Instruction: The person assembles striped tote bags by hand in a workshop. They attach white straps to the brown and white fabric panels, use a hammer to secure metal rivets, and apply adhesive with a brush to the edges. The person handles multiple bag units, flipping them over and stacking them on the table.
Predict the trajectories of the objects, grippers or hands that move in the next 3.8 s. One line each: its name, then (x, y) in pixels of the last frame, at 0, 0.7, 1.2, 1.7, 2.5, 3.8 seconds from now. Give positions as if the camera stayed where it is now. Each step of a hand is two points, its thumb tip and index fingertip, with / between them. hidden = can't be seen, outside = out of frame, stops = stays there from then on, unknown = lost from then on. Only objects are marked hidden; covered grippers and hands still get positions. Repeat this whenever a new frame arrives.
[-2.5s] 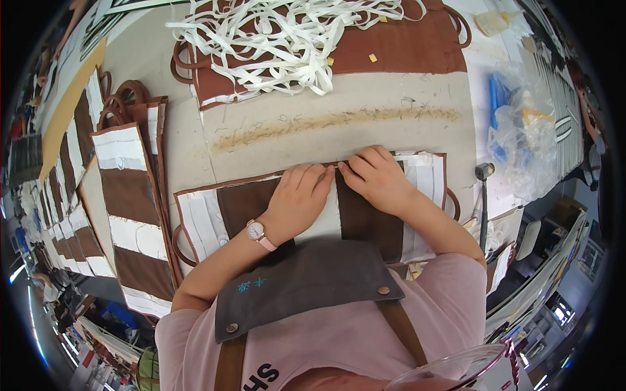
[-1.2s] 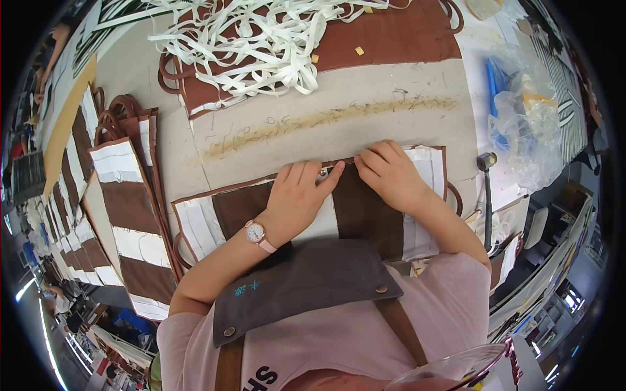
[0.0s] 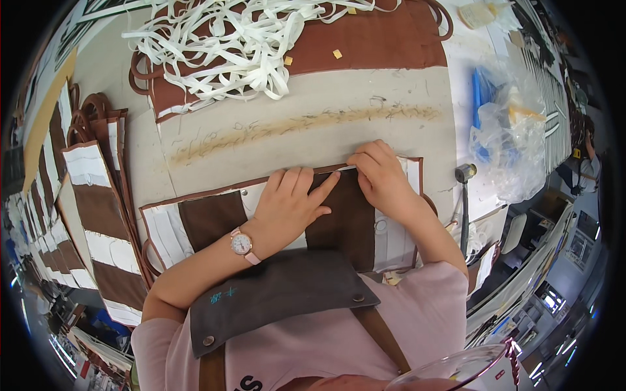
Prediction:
left hand: (324, 210)/(339, 176) (324, 205)/(335, 172) (329, 207)/(334, 172) (337, 205)/(354, 174) (337, 199)/(349, 170) (342, 188)/(369, 167)
right hand: (361, 174)/(350, 161) (357, 182)/(352, 171) (357, 186)/(344, 168) (375, 170)/(367, 163) (371, 183)/(367, 173) (395, 178)/(393, 166)

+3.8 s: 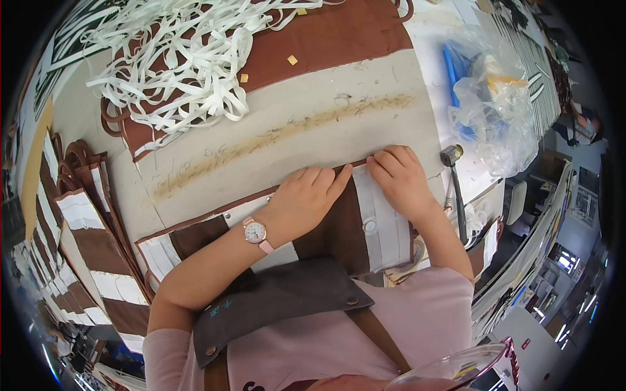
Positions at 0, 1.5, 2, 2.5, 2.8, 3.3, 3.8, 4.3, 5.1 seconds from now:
brown and white striped bag panel: (271, 242) (276, 236) (275, 237) (276, 234) (276, 230) (276, 221) (279, 222) (284, 226) (276, 240)
left hand: (323, 193)/(347, 168) (352, 197)/(372, 166) (358, 200)/(370, 164) (355, 200)/(373, 165) (356, 200)/(375, 165) (357, 200)/(375, 168) (355, 200)/(369, 167) (351, 195)/(366, 168) (349, 191)/(358, 159)
right hand: (376, 174)/(372, 162) (385, 163)/(386, 156) (383, 170)/(379, 156) (386, 170)/(383, 158) (388, 175)/(383, 161) (389, 176)/(385, 162) (386, 179)/(382, 163) (383, 184)/(378, 165) (409, 191)/(412, 167)

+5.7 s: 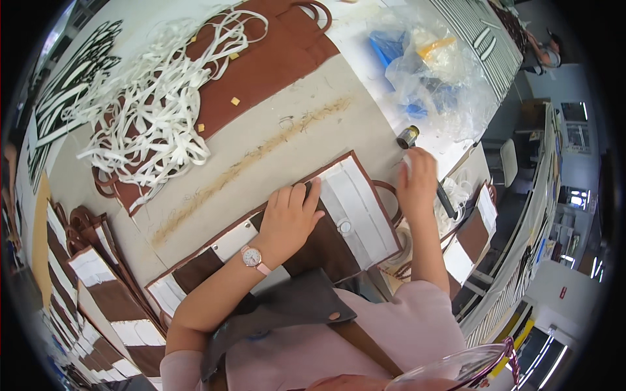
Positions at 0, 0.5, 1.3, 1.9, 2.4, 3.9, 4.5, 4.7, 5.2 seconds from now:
hammer with black handle: (427, 171) (420, 147) (298, 202) (313, 190) (254, 236) (180, 266) (174, 266) (229, 231) (427, 152)
left hand: (317, 216)/(320, 183) (303, 262)/(306, 229) (272, 274)/(263, 243) (266, 278)/(251, 249) (257, 291)/(237, 263) (230, 305)/(213, 286) (228, 305)/(210, 288) (201, 314)/(183, 303) (173, 329)/(158, 318)
right hand: (399, 167)/(403, 154) (407, 149)/(405, 153) (294, 199)/(313, 196) (290, 207)/(313, 201) (244, 240)/(264, 234) (176, 280)/(190, 265) (172, 277)/(183, 265) (225, 235)/(241, 225) (421, 155)/(426, 150)

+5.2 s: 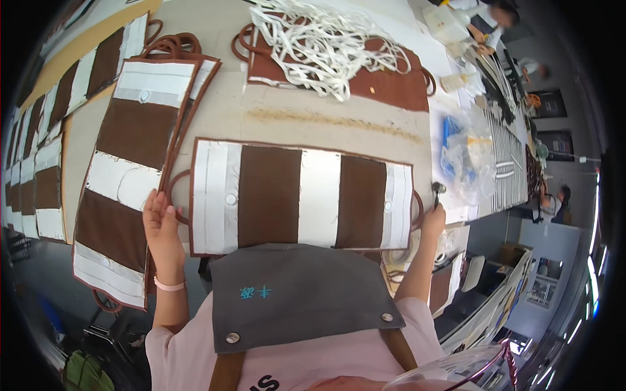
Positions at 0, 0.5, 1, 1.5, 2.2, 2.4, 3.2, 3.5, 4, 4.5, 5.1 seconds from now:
brown and white striped bag panel: (320, 198) (328, 208) (254, 224) hidden (262, 202) (265, 200) (313, 202) (312, 201) (310, 200) (310, 200) (305, 206)
hammer with black handle: (436, 205) (441, 224) (433, 239) (432, 248) stops
left hand: (167, 207)/(156, 189) (162, 185)/(158, 155) unknown
right hand: (431, 206)/(435, 205) (437, 224)/(442, 220) (424, 238)/(438, 230) (421, 218)/(431, 202) (393, 188)/(388, 178) (393, 186)/(391, 175) (422, 200)/(422, 192) (385, 188)/(397, 175) (348, 174)/(372, 155) (393, 170)/(407, 163) (410, 175)/(414, 174)

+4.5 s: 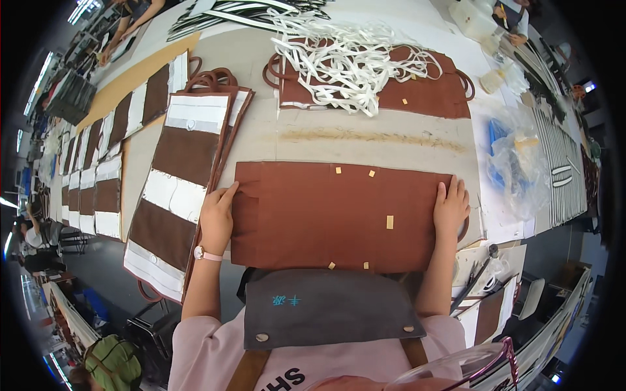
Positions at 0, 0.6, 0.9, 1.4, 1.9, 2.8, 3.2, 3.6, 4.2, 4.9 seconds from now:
left hand: (227, 202)/(237, 183) (264, 218)/(261, 192) (264, 221)/(254, 189) (222, 213)/(227, 197) (215, 208)/(226, 191) (327, 213)/(340, 185) (382, 215)/(395, 188) (380, 211)/(389, 180) (362, 209)/(366, 175) (337, 184)/(336, 156)
right hand: (441, 186)/(456, 178) (460, 190)/(465, 189) (463, 192)/(466, 194) (457, 194)/(458, 202) (467, 208)/(464, 219) (406, 195)/(419, 178) (398, 198)/(407, 180) (407, 196)/(414, 181) (416, 193)/(420, 181) (425, 191)/(437, 179)

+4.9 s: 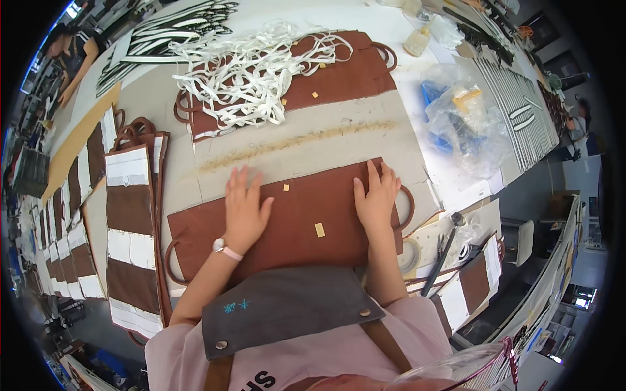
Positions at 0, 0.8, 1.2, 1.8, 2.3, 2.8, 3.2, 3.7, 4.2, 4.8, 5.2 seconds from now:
brown and white striped bag panel: (277, 233) (233, 205) (258, 196) stops
white-handled awl with cord: (432, 194) (432, 194) (432, 194) (432, 194) (432, 194) (432, 194) (432, 194) (436, 184) (452, 202) (349, 211) (341, 212)
left hand: (266, 199)/(256, 174) (98, 236)/(95, 228) (183, 266)/(186, 257) (182, 272)/(188, 259) (207, 263)/(208, 250) (274, 251)/(284, 242) (301, 235)/(308, 226) (306, 233)/(311, 225) (302, 237)/(310, 225) stops
right hand: (361, 180)/(372, 164) (431, 165)/(431, 154) (402, 190)/(397, 176) (468, 300)/(454, 274) outside outside (399, 387)/outside (428, 188)/(431, 173) (459, 197)/(458, 176) (332, 214)/(331, 217) (325, 218)/(324, 220)

